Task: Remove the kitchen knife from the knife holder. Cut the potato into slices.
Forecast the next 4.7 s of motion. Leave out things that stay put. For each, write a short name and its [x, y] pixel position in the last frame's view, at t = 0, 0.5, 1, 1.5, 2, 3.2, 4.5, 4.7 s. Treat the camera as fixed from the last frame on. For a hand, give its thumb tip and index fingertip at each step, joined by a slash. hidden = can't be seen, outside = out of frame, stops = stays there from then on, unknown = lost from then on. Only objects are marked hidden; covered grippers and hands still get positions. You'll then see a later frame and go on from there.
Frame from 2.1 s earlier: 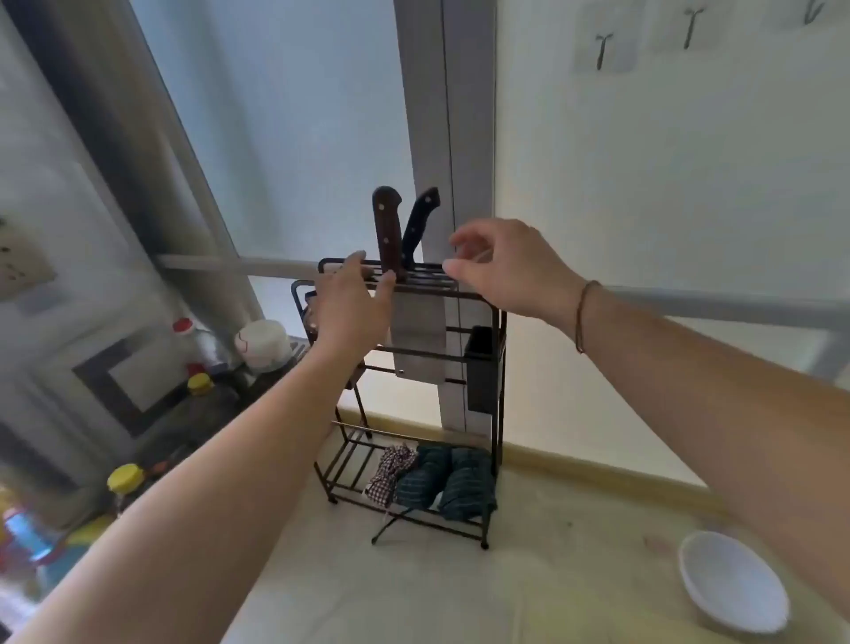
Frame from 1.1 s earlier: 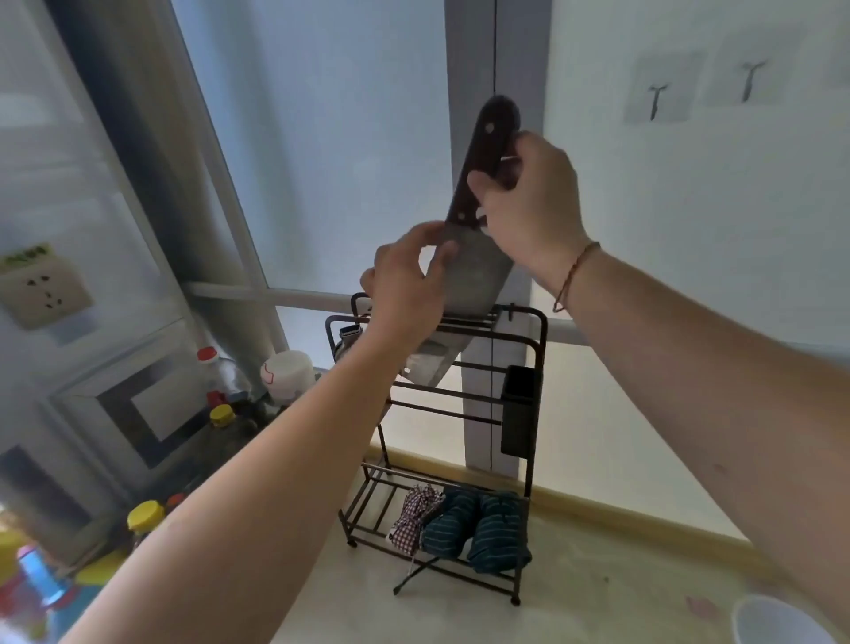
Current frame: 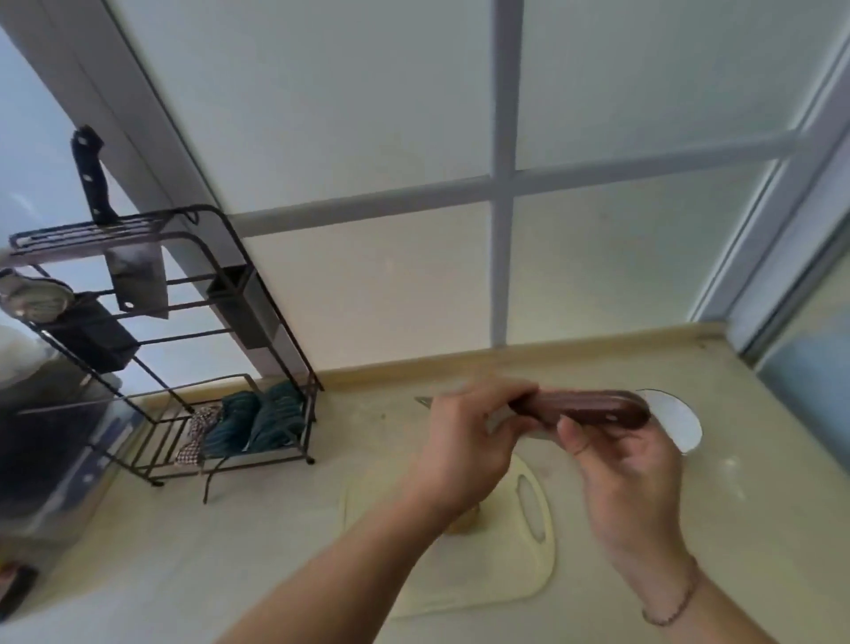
cleaver with brown wooden handle: [538, 405] [516, 522] [527, 546] [481, 535] [471, 522] [465, 532] [453, 504] [457, 503]
potato: [464, 519] [464, 519] [452, 522] [441, 524] [439, 528] [439, 530] [437, 527] [435, 525]
left hand: [526, 416]/[535, 390] [571, 574]/[576, 579] [482, 534]/[483, 509] [449, 548]/[441, 491] [452, 535]/[445, 498] [453, 534]/[441, 493] [450, 530]/[438, 495] [445, 529]/[434, 496]

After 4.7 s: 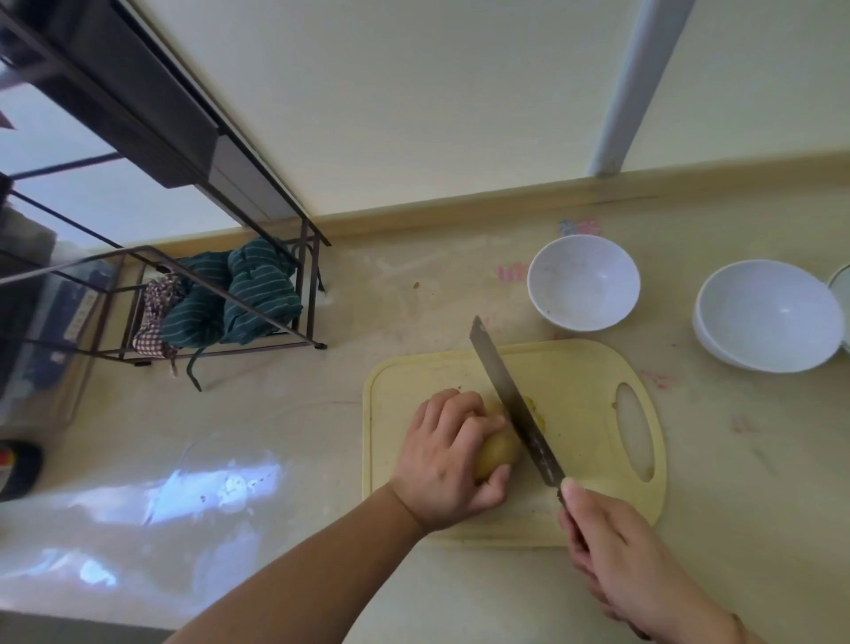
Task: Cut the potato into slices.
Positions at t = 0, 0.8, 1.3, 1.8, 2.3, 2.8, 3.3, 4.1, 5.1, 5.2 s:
cleaver with brown wooden handle: [526, 425] [536, 477] [533, 471] [528, 460] [524, 452] [515, 432] [534, 453] [525, 473] [525, 469] [517, 453]
right hand: [563, 473]/[576, 541] [580, 556]/[568, 585] [620, 594]/[560, 579] unknown

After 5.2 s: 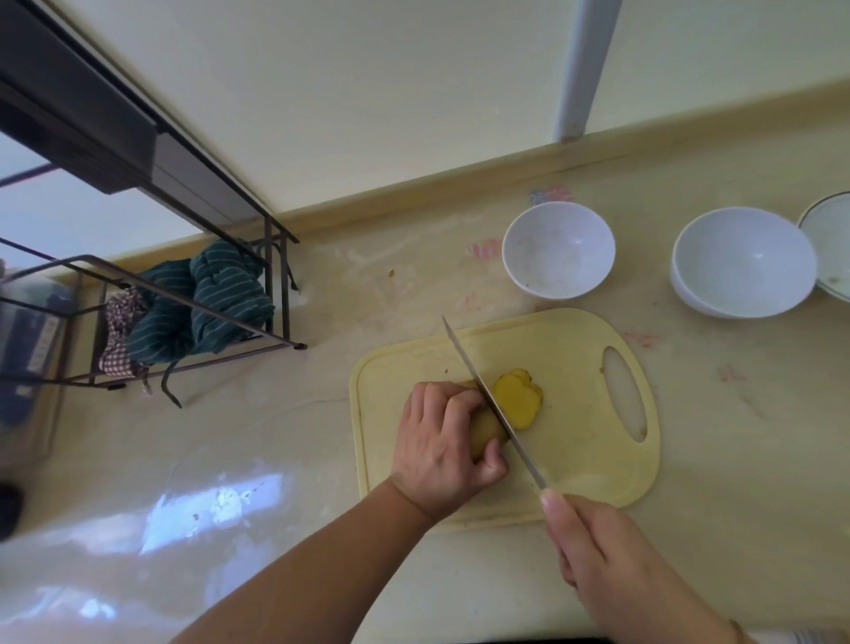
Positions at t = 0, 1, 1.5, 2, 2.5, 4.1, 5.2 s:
cleaver with brown wooden handle: [509, 429] [525, 429] [512, 457] [506, 450] [509, 447] [509, 444] [529, 424]
right hand: [544, 497]/[570, 548] [573, 503]/[593, 566] [578, 561]/[548, 581] [564, 537]/[535, 555] [541, 507]/[535, 535] [545, 506]/[566, 570] [572, 462]/[580, 536]

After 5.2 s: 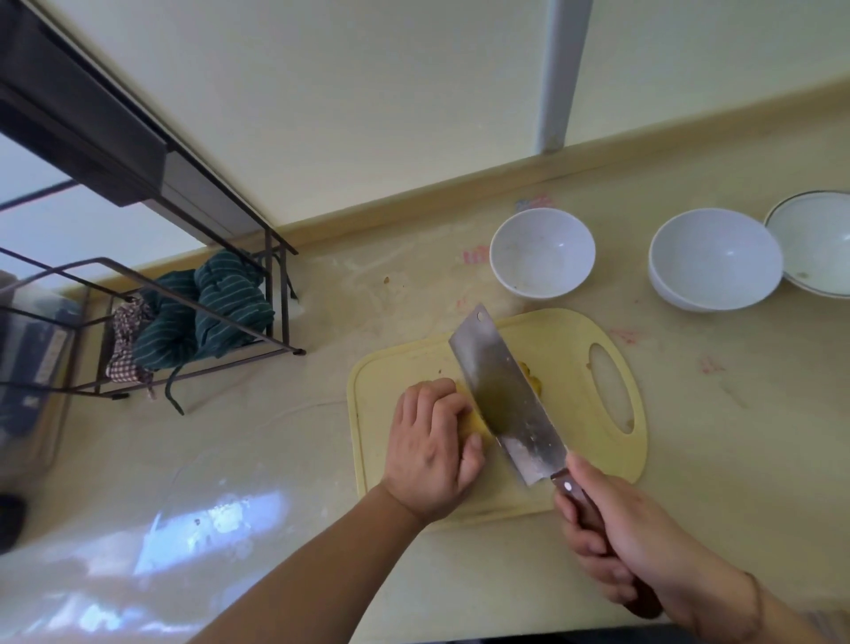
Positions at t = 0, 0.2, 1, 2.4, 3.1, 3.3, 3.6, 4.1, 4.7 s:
cleaver with brown wooden handle: [518, 414] [518, 416] [492, 444] [509, 476] [501, 413] [494, 418] [513, 405] [485, 425] [491, 404]
right hand: [559, 449]/[569, 521] [555, 460]/[580, 539] [577, 567]/[524, 555] [533, 550]/[546, 606] [541, 453]/[557, 517] [529, 458]/[547, 525] [551, 454]/[565, 524] [522, 474]/[543, 527] [528, 452]/[547, 520]

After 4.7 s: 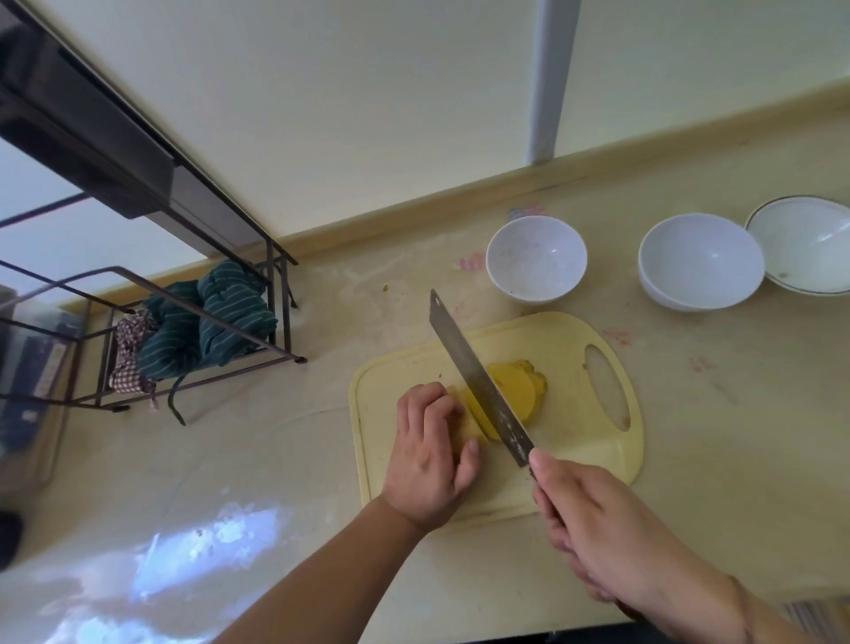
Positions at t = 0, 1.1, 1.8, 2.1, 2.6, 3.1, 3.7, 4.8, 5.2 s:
cleaver with brown wooden handle: [493, 402] [471, 434] [465, 413] [505, 480] [508, 422] [477, 446] [473, 445] [469, 433] [467, 430]
right hand: [531, 447]/[551, 514] [527, 499]/[529, 564] [498, 464]/[515, 525] [535, 531]/[508, 562] [539, 466]/[555, 538] [524, 529]/[509, 571] [511, 508]/[508, 564] unknown

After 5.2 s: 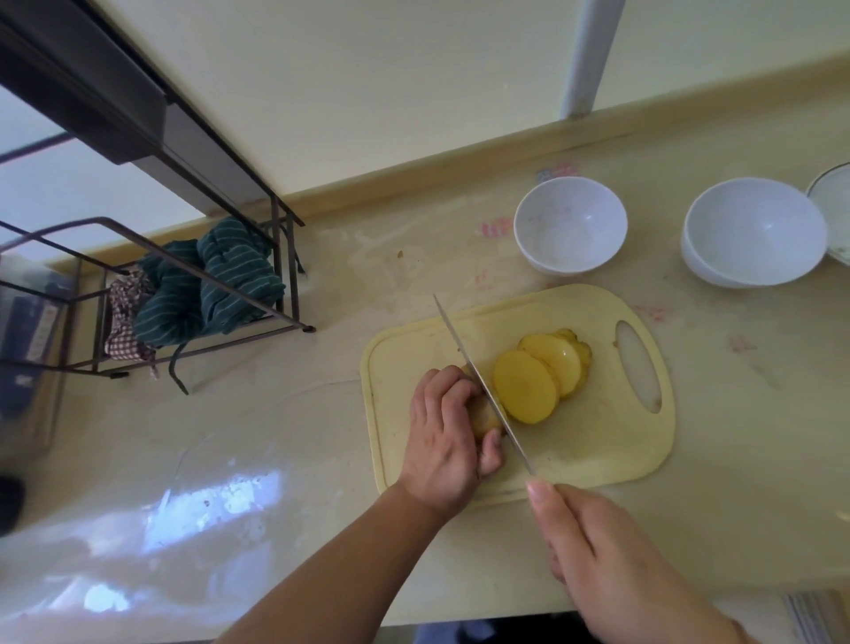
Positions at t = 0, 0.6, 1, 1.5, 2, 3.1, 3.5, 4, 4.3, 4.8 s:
cleaver with brown wooden handle: [498, 412] [524, 465] [525, 410] [510, 430] [501, 432] [494, 419] [511, 441] [510, 443] [499, 411] [540, 399]
left hand: [495, 412]/[475, 378] [495, 413]/[475, 382] [489, 415]/[473, 386] [487, 421]/[474, 393] [491, 421]/[472, 383] [488, 417]/[471, 381] [489, 418]/[473, 382] [488, 417]/[473, 388] [490, 421]/[475, 393] [477, 429]/[469, 399]
right hand: [548, 491]/[541, 557] [562, 523]/[551, 573] [560, 456]/[574, 528] [549, 499]/[538, 569] [557, 491]/[552, 561] [557, 497]/[550, 555] [523, 519]/[520, 575] [539, 508]/[537, 568] [534, 466]/[553, 531] [591, 446]/[598, 521]

